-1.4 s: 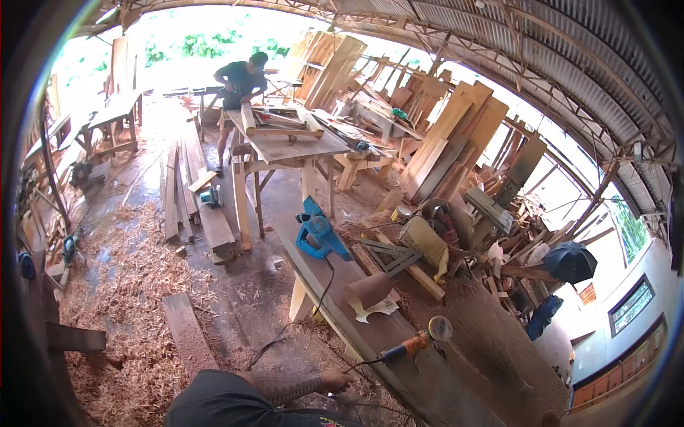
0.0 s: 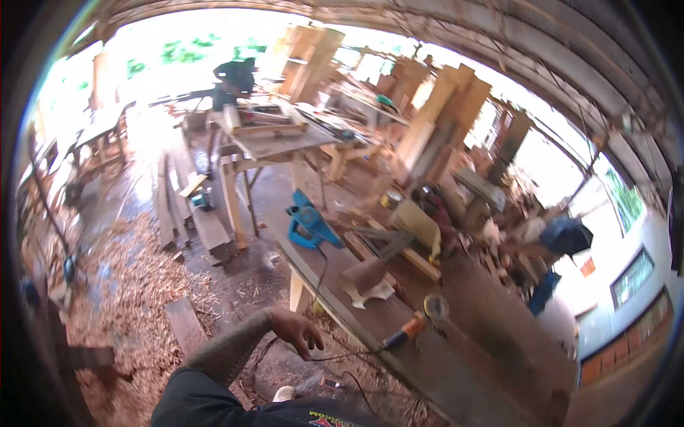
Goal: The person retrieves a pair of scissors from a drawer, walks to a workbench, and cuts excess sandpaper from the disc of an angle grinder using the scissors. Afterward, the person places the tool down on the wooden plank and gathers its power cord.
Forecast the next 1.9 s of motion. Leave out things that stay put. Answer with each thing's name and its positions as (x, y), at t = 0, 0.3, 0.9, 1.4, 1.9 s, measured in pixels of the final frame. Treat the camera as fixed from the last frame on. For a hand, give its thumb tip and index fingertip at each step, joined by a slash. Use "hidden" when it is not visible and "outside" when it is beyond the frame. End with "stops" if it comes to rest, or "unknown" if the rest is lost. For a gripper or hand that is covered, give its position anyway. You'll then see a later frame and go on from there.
black angle grinder power cord: (326, 359) (397, 410) (402, 420) (370, 402) (356, 376)
left hand: (314, 365)/(327, 353) (377, 415)/(392, 403) (369, 414)/(367, 416) (326, 401)/(324, 398) (355, 359)/(361, 364)
right hand: outside outside (457, 420)/(454, 423) (456, 393)/(456, 395) (349, 402)/(356, 396)

